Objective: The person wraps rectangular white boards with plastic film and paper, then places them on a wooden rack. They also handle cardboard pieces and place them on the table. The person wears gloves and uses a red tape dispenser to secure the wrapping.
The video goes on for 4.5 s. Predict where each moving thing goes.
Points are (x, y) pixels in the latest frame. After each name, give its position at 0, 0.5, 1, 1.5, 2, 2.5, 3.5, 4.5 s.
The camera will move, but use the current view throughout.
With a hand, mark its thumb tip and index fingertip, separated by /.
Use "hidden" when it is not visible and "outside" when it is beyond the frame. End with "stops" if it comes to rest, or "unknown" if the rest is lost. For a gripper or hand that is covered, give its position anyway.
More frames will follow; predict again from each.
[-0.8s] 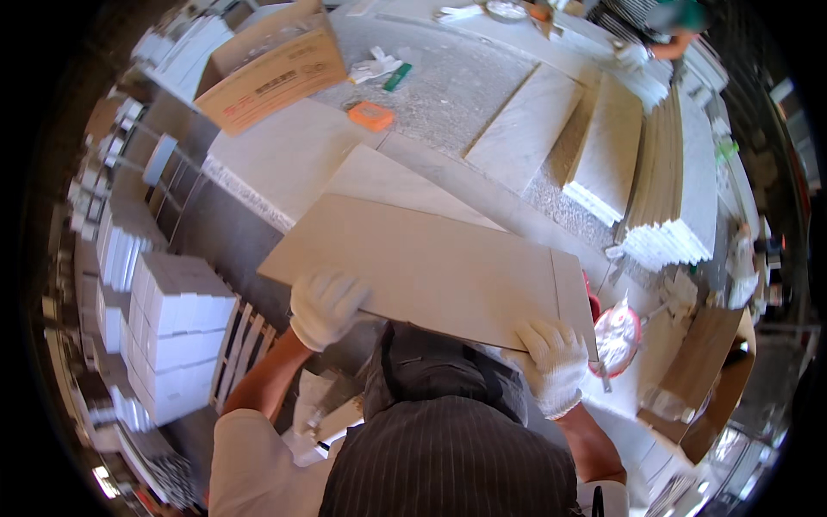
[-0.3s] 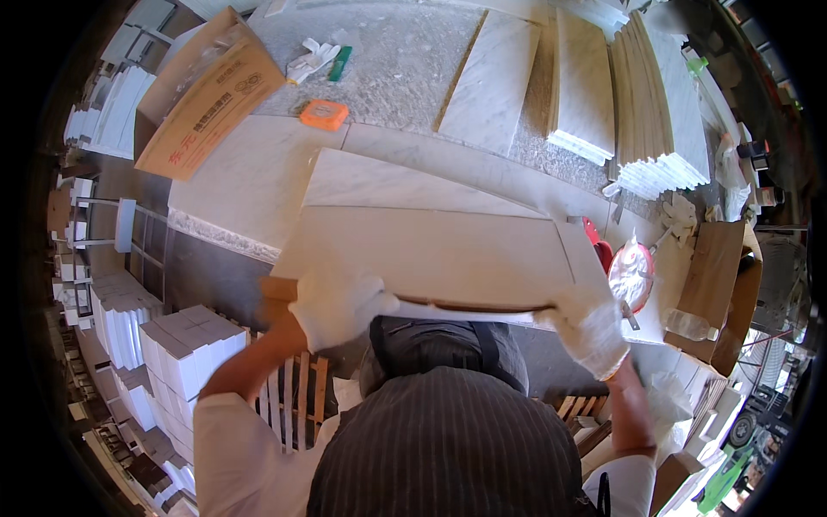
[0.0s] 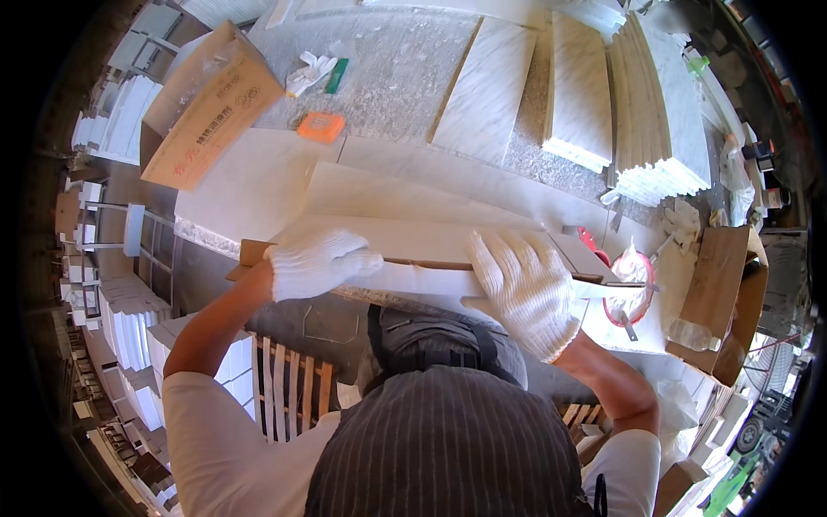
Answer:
long flat white cardboard box: (426, 261) (458, 233) (459, 225) (430, 215) (422, 196) (425, 181) (440, 194) (422, 194)
left hand: (372, 264)/(363, 253) (410, 257)/(406, 228) (412, 253)/(404, 228) (298, 234)/(281, 198) (313, 213)/(309, 166) (372, 178)/(391, 148) (396, 205)/(400, 166) (287, 202)/(296, 166)
right hand: (484, 296)/(480, 239) (485, 269)/(471, 219) (573, 254)/(580, 218) (571, 263)/(587, 241) (583, 239)/(585, 194) (589, 209)/(590, 189) (510, 232)/(509, 175) (493, 216)/(490, 189)

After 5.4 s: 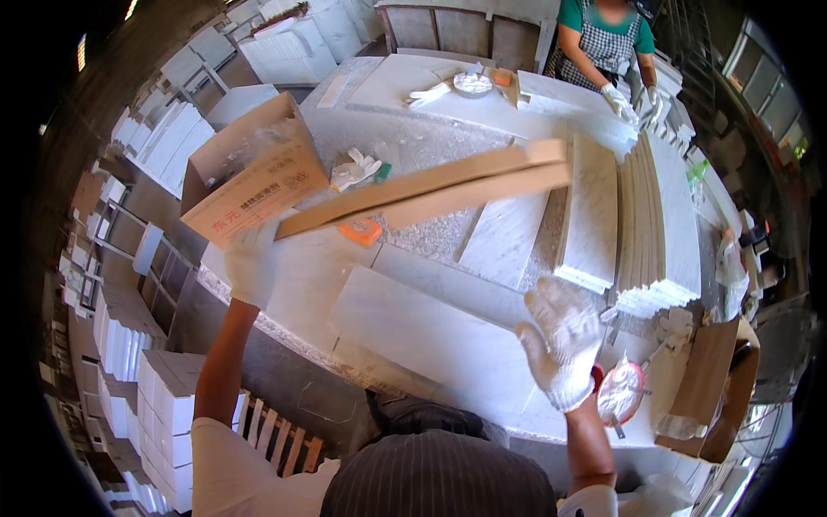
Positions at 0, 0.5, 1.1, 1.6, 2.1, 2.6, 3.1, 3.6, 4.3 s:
long flat white cardboard box: (413, 191) (381, 178) (368, 187) stops
wrapped stack of white marble boards: (426, 339) (426, 339) (435, 341) (433, 361) (437, 361) (434, 361) (431, 348) (442, 327) (442, 325)
left hand: (276, 242)/(271, 224) (357, 265)/(342, 251) (382, 270)/(369, 274) (352, 328)/(350, 336) (335, 376)/(352, 378) (336, 369)/(350, 372) (335, 327)/(342, 344) (353, 283)/(348, 304) (338, 264)/(349, 254)
right hand: (520, 331)/(528, 301) (526, 383)/(554, 367) (527, 368)/(536, 379) (528, 345)/(542, 346) (527, 344)/(538, 341) (536, 356)/(543, 351) (539, 379)/(530, 376) (556, 364)/(538, 374) (570, 364)/(581, 346)

